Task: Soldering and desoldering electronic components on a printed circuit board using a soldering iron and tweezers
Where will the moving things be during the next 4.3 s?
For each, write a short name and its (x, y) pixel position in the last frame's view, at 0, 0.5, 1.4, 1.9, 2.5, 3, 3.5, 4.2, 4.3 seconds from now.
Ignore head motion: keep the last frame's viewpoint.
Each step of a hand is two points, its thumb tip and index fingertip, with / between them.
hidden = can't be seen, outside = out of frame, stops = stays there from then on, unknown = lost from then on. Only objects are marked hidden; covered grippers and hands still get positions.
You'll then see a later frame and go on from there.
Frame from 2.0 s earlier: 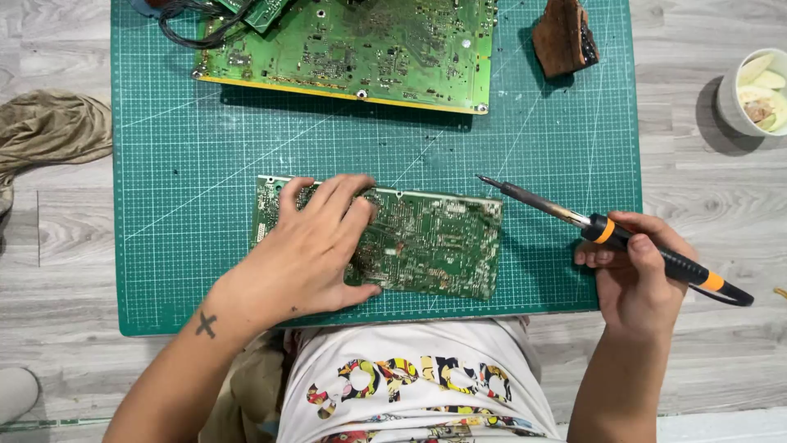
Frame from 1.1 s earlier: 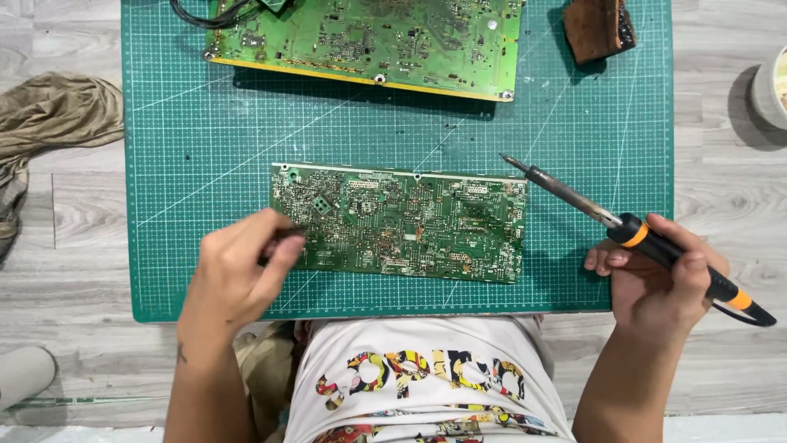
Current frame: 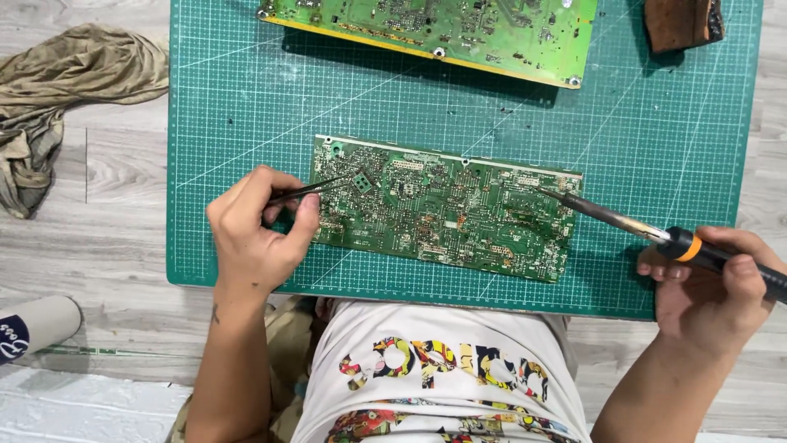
black and orange soldering iron: (691, 249) (703, 244) (729, 266) (742, 286) (740, 286) stops
metal tweezers: (304, 191) (307, 187) (322, 196) stops
left hand: (310, 197)/(300, 192) (312, 190)/(297, 182) (326, 201)/(313, 190) stops
right hand: (741, 259)/(711, 234) (745, 247)/(745, 238) (763, 264)/(756, 260) (782, 280)/(775, 283) (777, 281)/(768, 282) (772, 278)/(766, 279) (769, 282)/(760, 279) (778, 278)/(769, 278) (772, 275)/(764, 276)

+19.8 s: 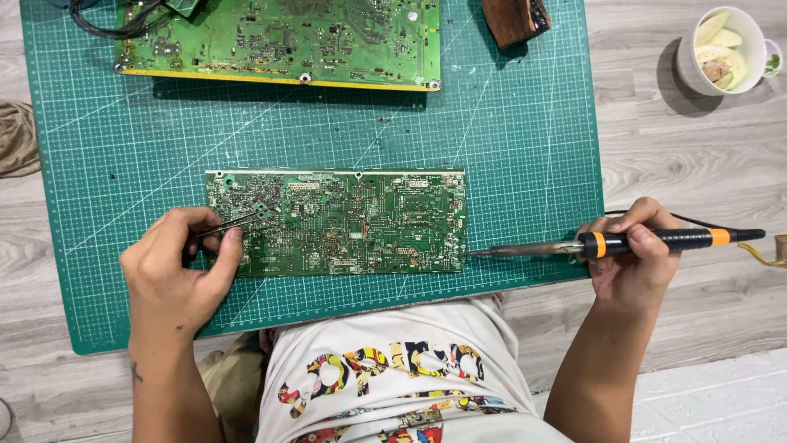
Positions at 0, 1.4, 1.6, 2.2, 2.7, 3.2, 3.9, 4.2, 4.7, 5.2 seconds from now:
black and orange soldering iron: (611, 244) (603, 240) (603, 238) (634, 206) (632, 222) (590, 238) (586, 236) stops
metal tweezers: (226, 225) (226, 226) (224, 227) (326, 231) (387, 220) (353, 203) (363, 295) (357, 283) (358, 272) (368, 263)
narrow dark green circuit board: (336, 223) (336, 223) (336, 223) (336, 223) (339, 226) (308, 213) (300, 200) stops
left hand: (232, 229)/(217, 220) (228, 231)/(214, 222) (229, 230)/(212, 223) (344, 257)/(310, 231) (361, 288)/(362, 210) (328, 275)/(332, 191) (365, 298)/(337, 300) (364, 286)/(345, 286) (363, 276)/(344, 277) (352, 270)/(350, 260)
right hand: (636, 233)/(626, 234) (623, 228)/(618, 230) (625, 227)/(619, 230) (669, 194)/(656, 199) (666, 217)/(652, 212) (614, 228)/(602, 220) (601, 221)/(594, 225) (600, 226)/(593, 229) (598, 225)/(587, 229) (599, 225)/(594, 226)

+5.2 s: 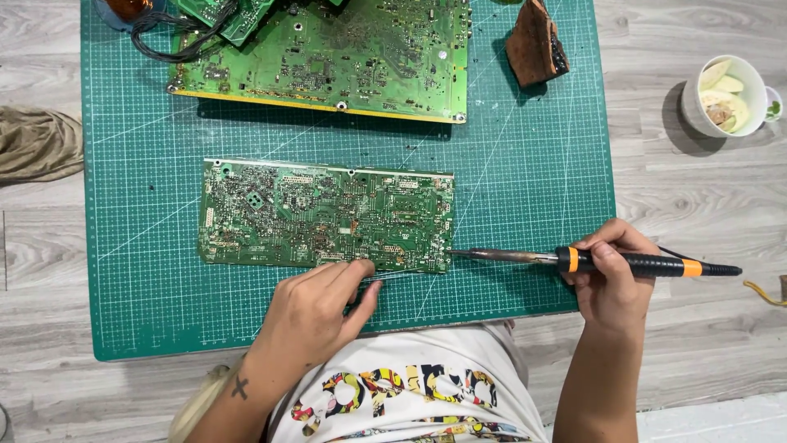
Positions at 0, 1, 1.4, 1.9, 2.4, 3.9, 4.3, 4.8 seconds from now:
black and orange soldering iron: (587, 261) (585, 264) (588, 262) (587, 260) (582, 262) (582, 262) (594, 234) (581, 224)
metal tweezers: (386, 277) (392, 274) (391, 273) (390, 273) (390, 273) (390, 273) (392, 273) (386, 249)
left hand: (370, 283)/(369, 274) (370, 283)/(373, 268) (370, 282)/(374, 270) (368, 280)/(372, 268) (370, 279)/(373, 267) (367, 278)/(373, 266) (371, 279)/(372, 267) (392, 248)/(359, 244)
right hand: (601, 250)/(596, 251) (599, 251)/(593, 254) (601, 249)/(597, 252) (601, 247)/(597, 249) (594, 250)/(586, 250) (595, 249)/(591, 249) (616, 219)/(603, 223) (600, 212)/(590, 212)

